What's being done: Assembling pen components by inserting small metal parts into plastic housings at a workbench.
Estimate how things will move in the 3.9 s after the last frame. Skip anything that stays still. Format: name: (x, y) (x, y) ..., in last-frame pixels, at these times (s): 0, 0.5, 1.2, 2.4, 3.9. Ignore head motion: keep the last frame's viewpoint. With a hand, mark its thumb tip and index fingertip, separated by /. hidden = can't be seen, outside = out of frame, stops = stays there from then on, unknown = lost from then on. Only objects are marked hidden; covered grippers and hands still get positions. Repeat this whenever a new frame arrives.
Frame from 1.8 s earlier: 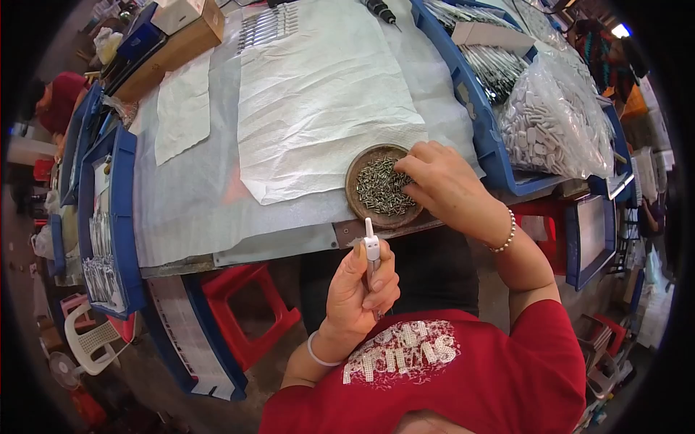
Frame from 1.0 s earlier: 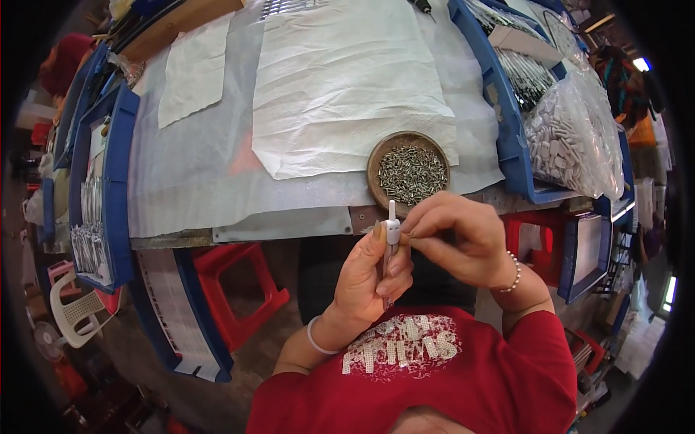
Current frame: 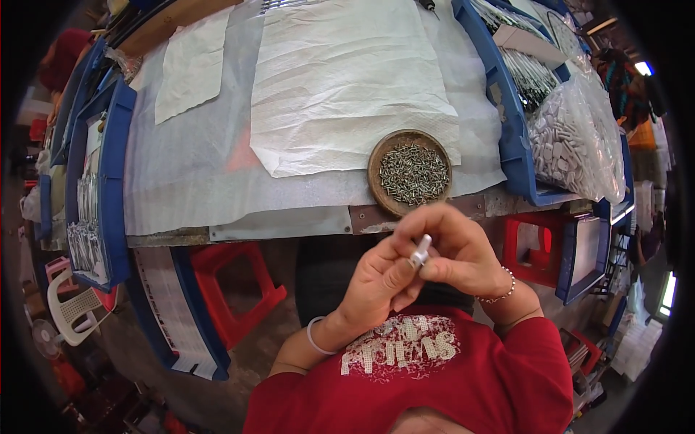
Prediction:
metal compass with white plastic head: (416, 264) (418, 265) (414, 266) (390, 261) (403, 268)
left hand: (404, 255)/(422, 253) (407, 255)/(432, 245) (399, 254)/(426, 245) (373, 240)/(406, 250) (394, 263)/(407, 256)
right hand: (419, 263)/(411, 243) (419, 246)/(416, 243) (411, 247)/(408, 245) (427, 162)/(428, 154) (410, 268)/(404, 245)

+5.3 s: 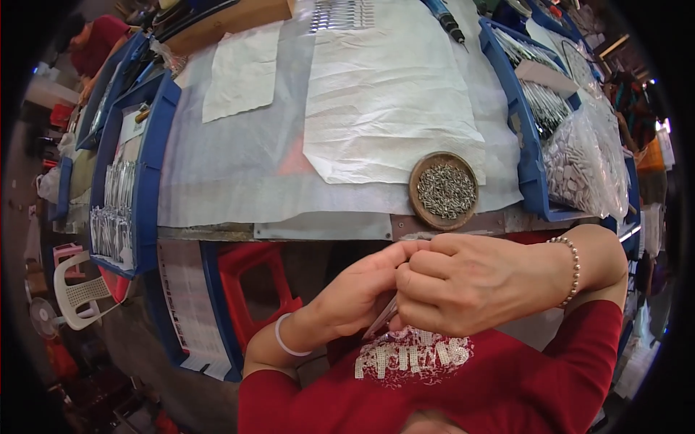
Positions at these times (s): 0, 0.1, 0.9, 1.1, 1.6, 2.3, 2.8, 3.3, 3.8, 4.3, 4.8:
metal compass with white plastic head: (386, 315) (387, 267) (335, 25) (332, 28) (332, 29) stops
left hand: (409, 258)/(430, 245) (371, 234)/(386, 206) (333, 196)/(329, 175) (340, 187)/(331, 172) (345, 202)/(335, 196) (345, 204)/(335, 197) (340, 206)/(340, 185) (335, 212)/(332, 191) (325, 259)/(321, 240) (326, 95)/(326, 81) (343, 73)/(335, 60)
right hand: (430, 305)/(430, 291) (443, 249)/(436, 232) (361, 24)/(357, 21) (359, 33)/(354, 28) (356, 36)/(353, 33) (349, 37)/(351, 34) (354, 25)/(356, 25) (417, 54)/(416, 46) (443, 302)/(448, 289) (442, 301)/(441, 286) (468, 110)/(466, 100)

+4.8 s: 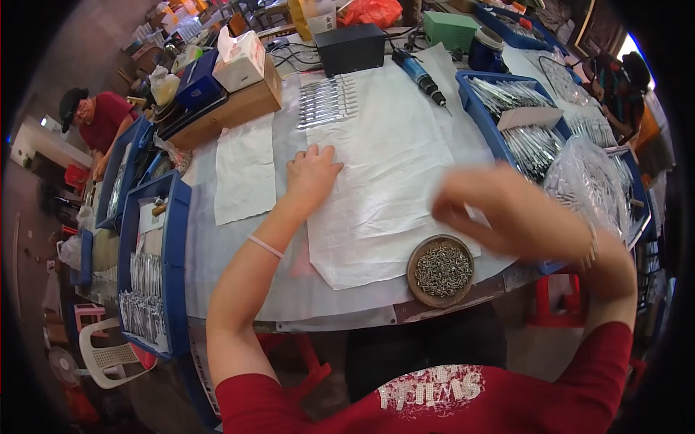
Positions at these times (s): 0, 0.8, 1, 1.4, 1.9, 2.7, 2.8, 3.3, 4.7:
left hand: (339, 166)/(330, 152) (343, 175)/(337, 154) (342, 176)/(335, 154) (343, 178)/(336, 156) (337, 196)/(323, 164) (157, 268)/(157, 265) (159, 268)/(161, 265) (163, 268)/(159, 261) (434, 366)/(433, 359)
right hand: (445, 219)/(443, 208) (345, 136)/(341, 128) (340, 139)/(337, 127) (334, 144)/(335, 136) (338, 169)/(333, 161) (432, 357)/(418, 354) (422, 367)/(410, 361) (418, 374)/(409, 365) (442, 343)/(438, 345)

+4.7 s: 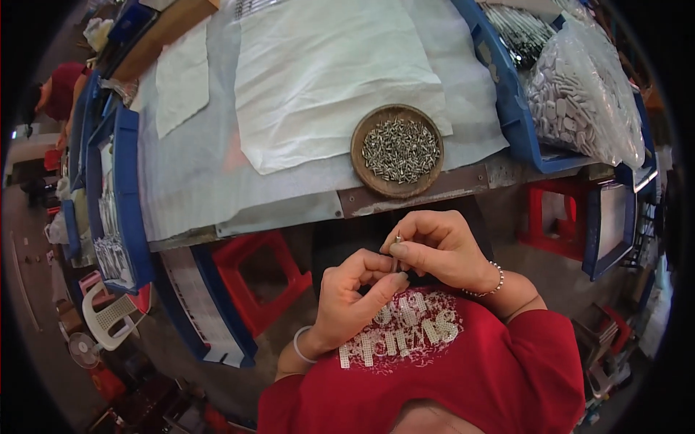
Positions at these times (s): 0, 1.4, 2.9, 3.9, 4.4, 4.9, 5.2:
slim metal compass leg: (395, 260) (430, 281) (386, 258) (361, 266) (375, 271) (356, 275) (374, 278)
metal compass leg with thumb screw: hidden hidden hidden hidden hidden (424, 199) (422, 257)
left hand: (392, 279)/(391, 269) (431, 288)/(434, 271) (383, 276)/(385, 267) (349, 272)/(354, 259) (362, 275)/(366, 268) (352, 265)/(350, 252) (373, 271)/(369, 250)
right hand: (396, 247)/(393, 251) (429, 254)/(422, 256) (467, 168)/(461, 156) (489, 18)/(488, 20) (494, 14)/(488, 9) (435, 233)/(421, 217) (424, 242)/(417, 244)

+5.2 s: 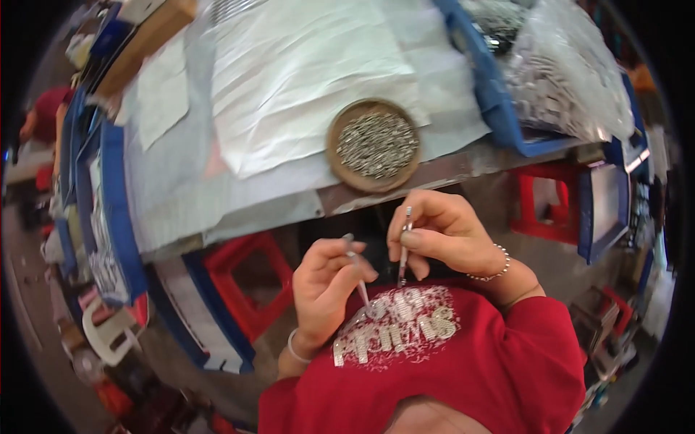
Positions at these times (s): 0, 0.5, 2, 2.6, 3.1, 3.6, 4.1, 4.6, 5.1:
slim metal compass leg: (358, 273) (373, 254) (395, 274) (396, 275) (407, 259) (450, 256) (443, 253) (437, 251) (427, 269)
metal compass leg with thumb screw: (405, 247) (395, 264) (400, 270) (402, 274) (411, 262) (453, 257) (446, 255) (441, 252) (432, 271)
left hand: (357, 265)/(352, 245) (372, 262)/(371, 250) (395, 247)/(393, 244) (399, 248)/(397, 249) (401, 220)/(416, 238) (452, 230)/(462, 253) unknown
right hand: (406, 232)/(399, 235) (395, 251)/(391, 247) (389, 219)/(402, 227) (396, 221)/(404, 230) (423, 221)/(431, 233) (467, 256)/(472, 225) (582, 49)/(584, 43) (610, 91)/(616, 68) (470, 227)/(466, 179)

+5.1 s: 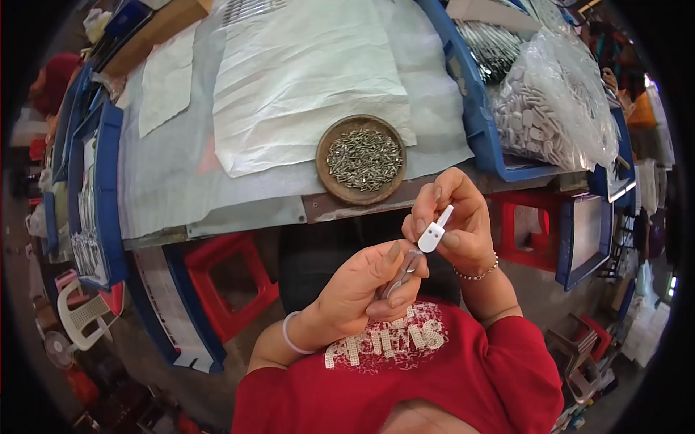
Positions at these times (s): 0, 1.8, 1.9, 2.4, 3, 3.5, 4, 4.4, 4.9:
slim metal compass leg: (397, 278) (351, 283) (352, 284) (355, 279) (356, 271) (340, 264) (337, 261) (338, 257) (343, 267)
metal compass leg with thumb screw: (402, 280) (355, 284) (356, 285) (358, 279) (359, 271) (344, 265) (340, 261) (341, 257) (345, 267)
white plastic head with stem: (433, 233) (366, 245) (366, 247) (355, 244) (359, 238) (344, 228) (340, 222) (342, 222) (348, 232)
left hand: (392, 240)/(422, 271) (340, 251)/(378, 256) (342, 251)/(379, 258) (341, 239)/(372, 253) (342, 234)/(372, 246) (325, 225)/(353, 239) (323, 222)/(352, 228) (321, 221)/(351, 231) (329, 234)/(353, 240)
right hand: (441, 242)/(442, 197) (377, 152)/(337, 159) (371, 148)/(335, 166) (316, 150)/(315, 182) (324, 144)/(321, 170) (378, 159)/(372, 140) (373, 151)/(377, 148) (373, 210)/(365, 196) (351, 252)/(359, 241)

